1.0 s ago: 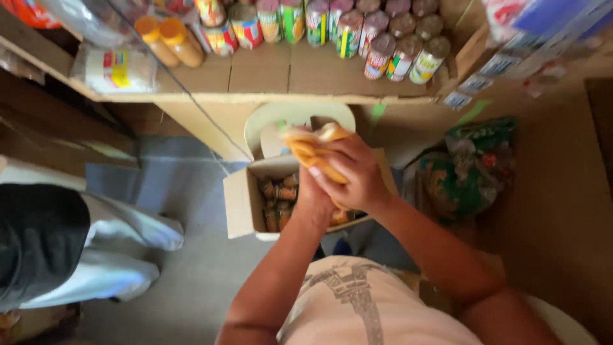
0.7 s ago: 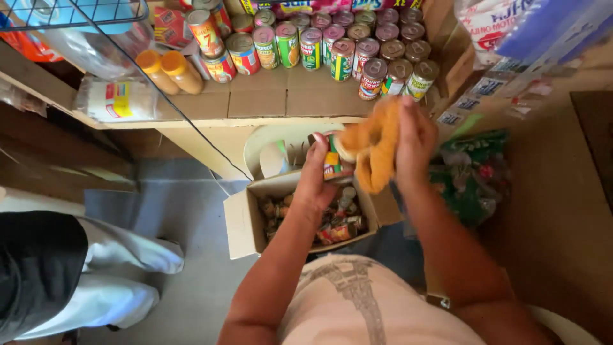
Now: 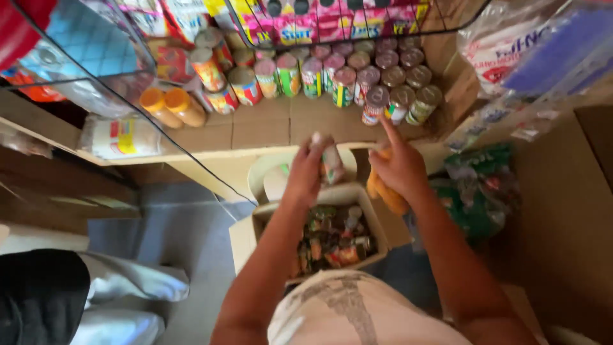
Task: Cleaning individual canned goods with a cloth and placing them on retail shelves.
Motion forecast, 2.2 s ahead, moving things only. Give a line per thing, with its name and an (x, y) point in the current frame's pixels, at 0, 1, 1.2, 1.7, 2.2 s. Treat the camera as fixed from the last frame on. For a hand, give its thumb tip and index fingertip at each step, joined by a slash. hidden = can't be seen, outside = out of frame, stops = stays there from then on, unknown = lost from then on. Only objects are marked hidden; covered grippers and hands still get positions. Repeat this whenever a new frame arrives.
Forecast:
orange cloth: (385, 184) (377, 162) (368, 177) (358, 258) (355, 244)
small can with red and yellow label: (331, 163) (353, 105) stops
small can with red and orange label: (348, 255) (348, 255) (348, 255) (336, 248) (332, 247)
left hand: (320, 138)/(329, 135) (356, 115)/(328, 88) (341, 136)/(324, 122) (335, 256)/(332, 245) (339, 242)/(334, 221)
right hand: (371, 148)/(379, 125) (366, 143)/(392, 100) (359, 151)/(368, 132) (340, 237)/(347, 236) (345, 223)/(345, 220)

